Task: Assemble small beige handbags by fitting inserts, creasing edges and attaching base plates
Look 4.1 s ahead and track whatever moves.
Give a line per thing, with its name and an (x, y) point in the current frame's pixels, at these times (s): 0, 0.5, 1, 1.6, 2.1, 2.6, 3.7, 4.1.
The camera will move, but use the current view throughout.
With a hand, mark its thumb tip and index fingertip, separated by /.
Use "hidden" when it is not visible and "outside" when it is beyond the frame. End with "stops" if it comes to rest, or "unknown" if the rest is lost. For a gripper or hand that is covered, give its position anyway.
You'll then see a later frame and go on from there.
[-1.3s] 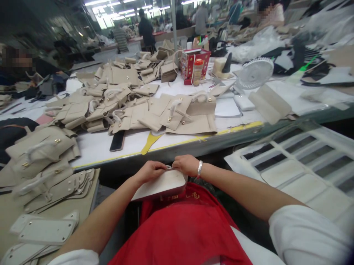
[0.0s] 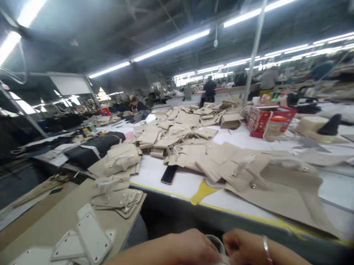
small beige handbag with white insert: (220, 259) outside outside outside outside outside outside outside
left hand: outside (199, 258)/(209, 264) (191, 255)/(202, 258) (175, 249)/(184, 249) (179, 260)/(186, 255) outside outside outside
right hand: (236, 264)/(233, 260) (225, 264)/(227, 259) (204, 256)/(207, 250) (181, 249)/(185, 243) (213, 258)/(213, 256) outside outside outside

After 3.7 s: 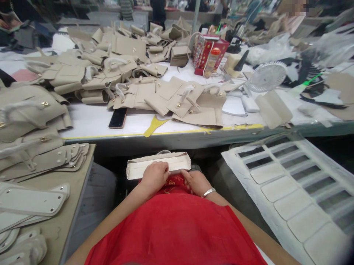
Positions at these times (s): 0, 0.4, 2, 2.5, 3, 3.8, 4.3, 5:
small beige handbag with white insert: (159, 165) (157, 164) (153, 162) (160, 162) (159, 169) (169, 167) (165, 166) (164, 167)
yellow plastic creasing tool: (155, 125) (155, 125) (155, 125) (155, 125) (157, 124) (196, 141) (194, 158) (194, 159)
left hand: (169, 172)/(166, 173) (168, 169)/(165, 172) (134, 170)/(134, 173) (131, 172)/(135, 172) (156, 136)/(149, 130) (190, 150)/(188, 154) (183, 137)/(188, 150) (183, 141)/(188, 154)
right hand: (182, 169)/(187, 184) (177, 169)/(173, 177) unknown

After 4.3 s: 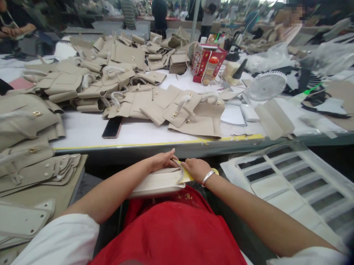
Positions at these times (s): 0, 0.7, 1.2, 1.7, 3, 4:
small beige handbag with white insert: (157, 183) (156, 183) (154, 185) (152, 185) (151, 183) (148, 184)
yellow plastic creasing tool: (190, 172) (189, 173) (189, 176) (184, 176) (199, 190) (185, 190)
left hand: (177, 150)/(182, 164) (178, 154)/(182, 168) (178, 163)/(177, 171) (170, 168)/(167, 173) (180, 191)/(180, 168) (181, 175)/(179, 164)
right hand: (182, 162)/(187, 167) (178, 161)/(184, 166) (177, 164)/(183, 167) (168, 168)/(174, 169) (197, 191)/(194, 190) (184, 188)/(183, 187)

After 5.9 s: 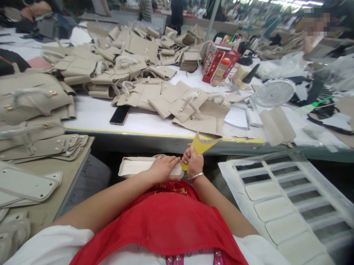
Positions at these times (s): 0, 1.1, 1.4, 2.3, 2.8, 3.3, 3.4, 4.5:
small beige handbag with white insert: (148, 167) (149, 167) (145, 168) (150, 167) (153, 166) (155, 165) (156, 165) (147, 167)
yellow plastic creasing tool: (199, 148) (201, 160) (188, 154) (132, 153) (131, 152) (137, 156) (139, 157) (149, 174)
left hand: (179, 179)/(181, 160) (181, 180)/(180, 163) (176, 182)/(176, 161) (109, 154)/(128, 155) unknown
right hand: (191, 145)/(189, 146) (193, 155)/(190, 157) (180, 153)/(176, 159) (119, 148)/(130, 149) (116, 152)/(127, 151) (122, 153)/(132, 153) (123, 152)/(134, 154) (144, 173)/(148, 175)

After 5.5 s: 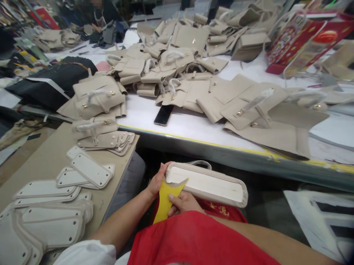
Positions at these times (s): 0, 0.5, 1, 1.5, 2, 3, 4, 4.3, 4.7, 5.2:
small beige handbag with white insert: (206, 185) (207, 187) (205, 184) (195, 180) (197, 184) (196, 184) hidden hidden hidden (201, 172)
yellow plastic creasing tool: (166, 197) (167, 193) (167, 189) (200, 126) stops
beige base plate with metal studs: (91, 170) (91, 170) (91, 170) (91, 170) (91, 170) (91, 170) (91, 170) (89, 166) (18, 181) (190, 192)
left hand: (162, 163)/(175, 163) (178, 166)/(176, 159) (175, 157)/(180, 163) (174, 174)/(175, 168) (189, 191)/(187, 168) (181, 193)/(194, 173) (136, 169)/(131, 159) (108, 177)/(99, 171) outside (157, 186)/(160, 178)

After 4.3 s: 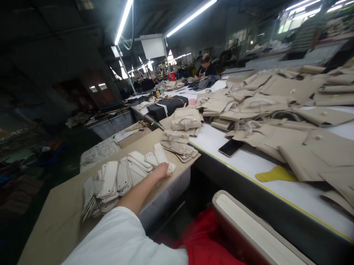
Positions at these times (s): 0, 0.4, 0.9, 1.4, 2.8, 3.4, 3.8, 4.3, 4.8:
beige base plate with metal studs: (163, 159) (138, 149) (244, 232) (252, 235) (248, 234) (254, 235) (254, 235) (266, 244) (264, 240)
left hand: (173, 172)/(170, 165) (132, 147)/(134, 147) (218, 195)/(218, 192) (237, 205)/(234, 202) (230, 202)/(220, 200) outside outside outside (223, 196)/(217, 198)

